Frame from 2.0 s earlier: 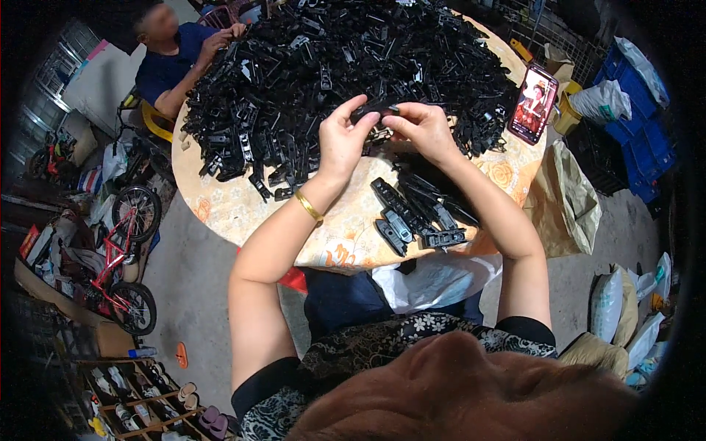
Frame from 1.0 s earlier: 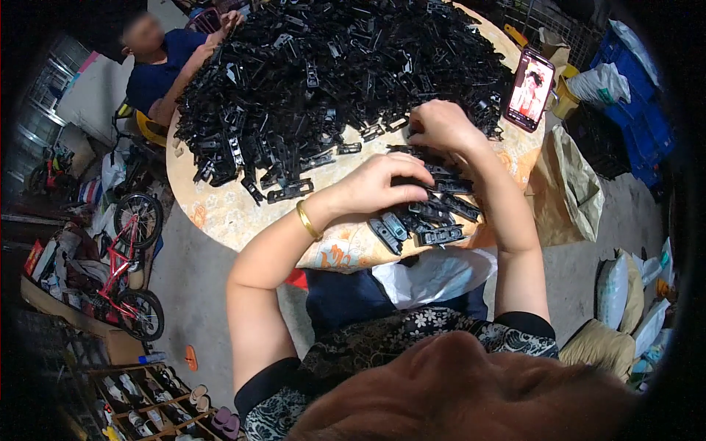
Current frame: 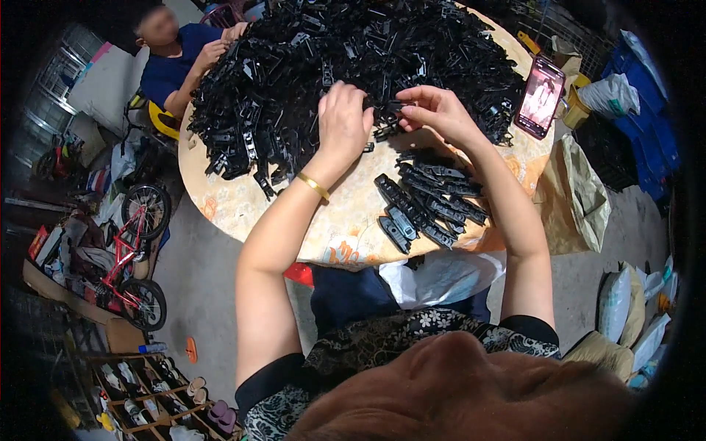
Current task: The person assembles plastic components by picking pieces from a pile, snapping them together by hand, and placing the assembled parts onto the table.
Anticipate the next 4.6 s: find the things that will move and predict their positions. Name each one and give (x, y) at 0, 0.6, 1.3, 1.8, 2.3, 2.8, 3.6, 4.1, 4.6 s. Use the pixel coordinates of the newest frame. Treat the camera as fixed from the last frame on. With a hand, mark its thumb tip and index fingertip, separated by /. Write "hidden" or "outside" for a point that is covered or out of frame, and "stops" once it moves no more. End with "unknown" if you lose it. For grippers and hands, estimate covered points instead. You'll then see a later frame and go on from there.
black plastic hull piece: (373, 107) (379, 114) (385, 108) (384, 113) (385, 116) (385, 114) (399, 124) (453, 211) (453, 211)
left hand: (371, 105)/(365, 91) (380, 123)/(382, 106) (375, 105)/(377, 91) (367, 110)/(371, 105) (372, 112)/(380, 103) (376, 115)/(380, 103) (396, 129)/(396, 110) (357, 137)/(360, 128) (367, 127)/(372, 115)
right hand: (404, 108)/(398, 100) (399, 116)/(398, 101) (412, 95)/(409, 89) (420, 116)/(419, 114) (395, 112)/(405, 116) (394, 109)/(404, 115) (414, 106)/(419, 122) (413, 134)/(420, 126) (428, 136)/(419, 122)

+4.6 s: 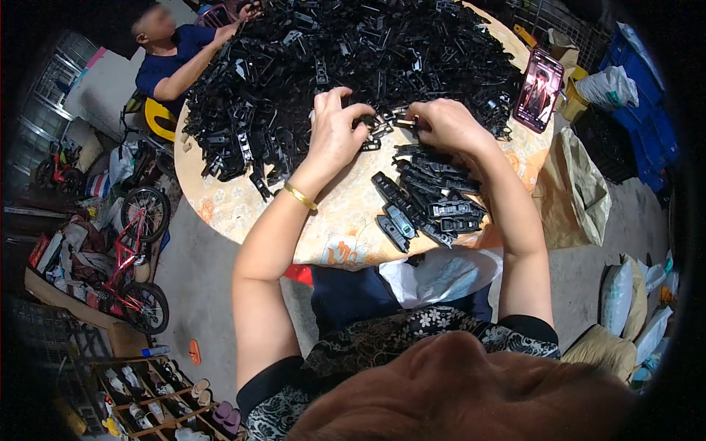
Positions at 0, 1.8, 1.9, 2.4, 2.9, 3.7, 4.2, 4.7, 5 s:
black plastic hull piece: (360, 121) (378, 108) (375, 110) (373, 106) (388, 115) (377, 115) (412, 186) hidden hidden
left hand: (361, 125)/(366, 112) (362, 102)/(369, 92) (370, 110)/(369, 96) (352, 102)/(359, 93) (365, 110)/(379, 106) (379, 118)/(375, 92) (428, 199)/(423, 181) (369, 126)/(357, 110) (358, 106)/(368, 104)
right hand: (424, 132)/(414, 119) (392, 107)/(397, 107) (390, 111)/(399, 110) (411, 125)/(413, 111) (395, 124)/(390, 100) (395, 118)/(386, 107) (393, 158)/(382, 148) (392, 122)/(387, 111) (393, 125)/(388, 114)

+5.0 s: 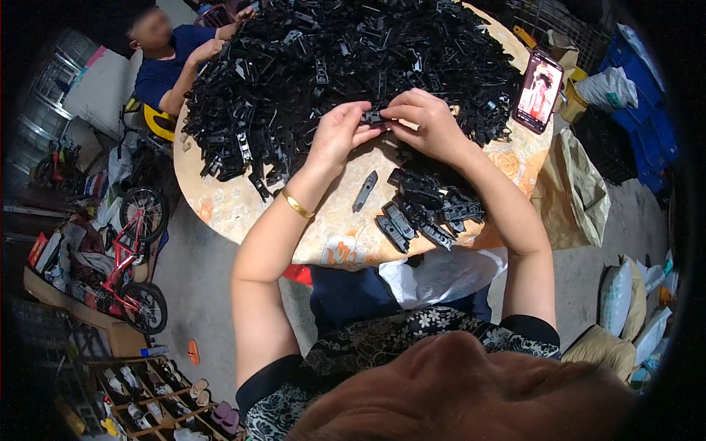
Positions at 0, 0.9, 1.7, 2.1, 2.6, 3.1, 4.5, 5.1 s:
black plastic hull piece: (375, 117) (379, 116) (385, 117) (380, 107) (380, 137) (376, 114) (399, 128) hidden
left hand: (359, 106)/(368, 104) (369, 111)/(376, 102) (369, 114)/(377, 109) (364, 111)/(367, 100) (377, 118)/(382, 124) (357, 102)/(357, 96) (389, 125)/(390, 105) (306, 165)/(298, 157)
right hand: (394, 125)/(389, 114) (386, 124)/(381, 110) (406, 88)/(408, 81) (399, 98)/(402, 89) (395, 125)/(392, 117) (395, 101)/(390, 96) (408, 92)/(395, 105) (402, 127)/(392, 113)

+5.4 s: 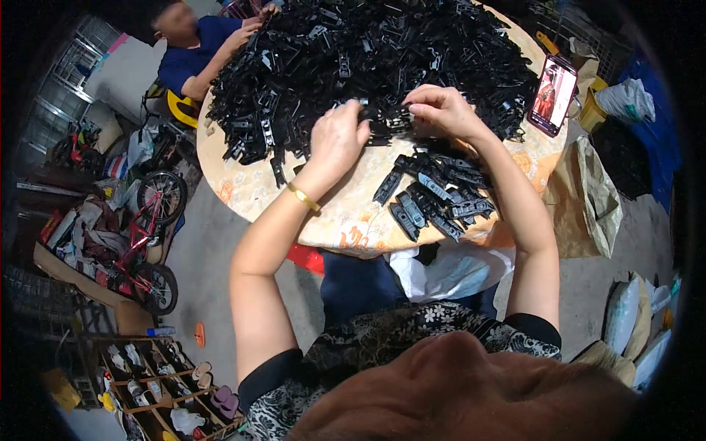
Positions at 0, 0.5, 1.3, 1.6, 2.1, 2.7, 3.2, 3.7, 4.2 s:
black plastic hull piece: (363, 110) (394, 105) (389, 107) (381, 117) (387, 122) (372, 109) (380, 117) (379, 112) (375, 111)
left hand: (366, 122)/(358, 113) (397, 116)/(394, 99) (389, 107)/(388, 86) (381, 113)/(384, 104) (389, 121)/(393, 115) (369, 113)/(375, 105) (374, 117)/(381, 108) (374, 118)/(373, 100) (375, 116)/(375, 99)
right hand: (408, 108)/(404, 104) (413, 99)/(416, 103) (403, 109)/(411, 102) (420, 89)/(415, 73) (403, 110)/(399, 100) (394, 118)/(387, 111) (395, 127)/(382, 110) (399, 123)/(383, 99) (396, 120)/(383, 103)

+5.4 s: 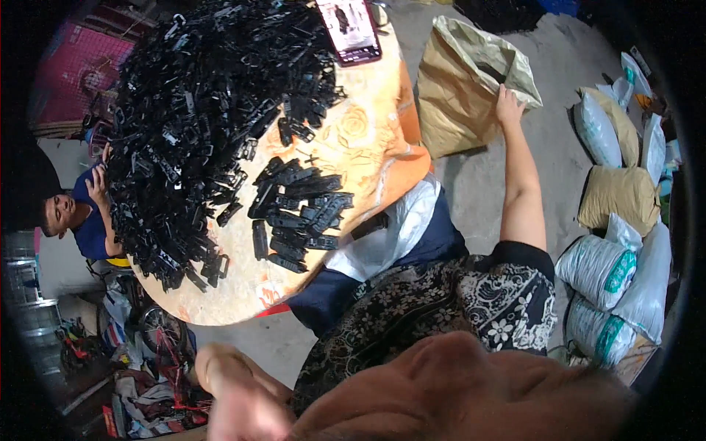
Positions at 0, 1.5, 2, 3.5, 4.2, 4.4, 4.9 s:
tan woven sack: (469, 88) (437, 116) (377, 151) stops
white woven bag: (392, 234) (392, 234) (392, 234) (377, 246) (332, 279) stops
bunch of assembled black plastic parts: (300, 224) (300, 224) (300, 224) (300, 224) (299, 218) (305, 226) (353, 238)
left hand: (187, 399)/(206, 420) (302, 410)/(318, 401) (305, 366)/(318, 355) (353, 258)/(355, 257) (328, 277)/(297, 245) (327, 260)/(276, 222) (357, 269)/(355, 258)
right hand: (498, 96)/(501, 86) (437, 111)/(443, 104) (394, 113)/(393, 105) (415, 228)/(409, 226) (334, 248)/(301, 194) (329, 242)/(308, 210) (377, 254)/(362, 246)

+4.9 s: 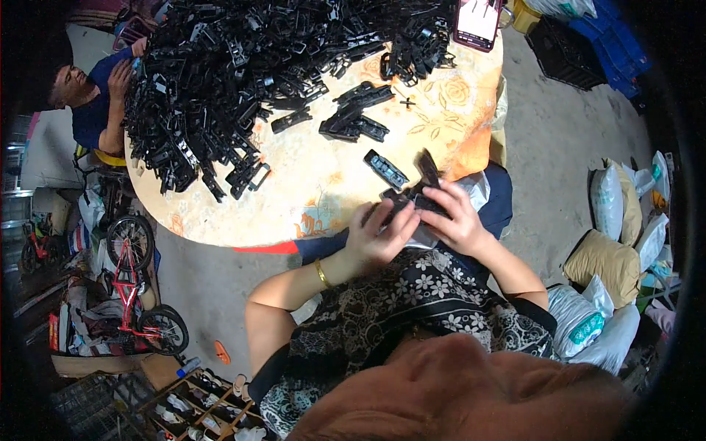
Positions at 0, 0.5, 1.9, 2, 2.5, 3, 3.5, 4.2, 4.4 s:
black plastic hull piece: hidden hidden (355, 94) (355, 94) (345, 101) (291, 87) (300, 92) (313, 80) (318, 84)
bunch of assembled black plastic parts: (410, 201) (392, 209) (392, 209) (392, 209) (392, 209) (392, 209) hidden hidden hidden
left hand: (407, 233)/(411, 220) (373, 195)/(373, 167) (410, 202)/(408, 182) (405, 178)/(402, 160) (343, 109)/(337, 100) (307, 86)/(297, 71) (298, 89)/(297, 81) (302, 83)/(309, 73) (310, 86)/(313, 76)
right hand: (431, 225)/(424, 210) (425, 204)/(421, 195) (443, 113)/(448, 97) (438, 89)/(444, 73) (360, 73)/(358, 64) (340, 94)/(336, 70) (342, 83)/(334, 71) (329, 80)/(323, 66) (331, 87)/(325, 74)

